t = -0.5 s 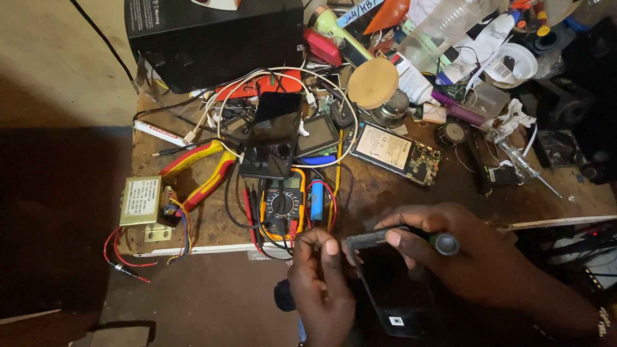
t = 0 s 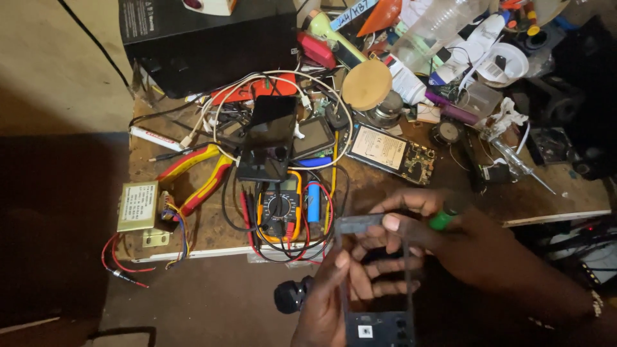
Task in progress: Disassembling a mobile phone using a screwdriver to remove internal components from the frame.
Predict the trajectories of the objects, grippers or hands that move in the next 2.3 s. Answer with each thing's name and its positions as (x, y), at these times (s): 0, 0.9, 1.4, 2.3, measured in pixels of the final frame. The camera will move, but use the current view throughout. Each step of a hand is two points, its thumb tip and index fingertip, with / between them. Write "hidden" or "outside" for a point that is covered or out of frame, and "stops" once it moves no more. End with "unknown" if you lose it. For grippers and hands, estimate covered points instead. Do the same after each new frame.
gray plastic phone frame: (376, 284) (345, 260) (348, 209) (432, 138)
green-handled screwdriver: (440, 222) (383, 250) (398, 215) (484, 160)
left hand: (348, 252)/(381, 231) (299, 246)/(319, 200) (301, 254)/(336, 206) (293, 135)/(253, 134)
right hand: (387, 220)/(370, 224) (376, 271)/(394, 280) (383, 233)/(377, 242) (469, 171)/(445, 171)

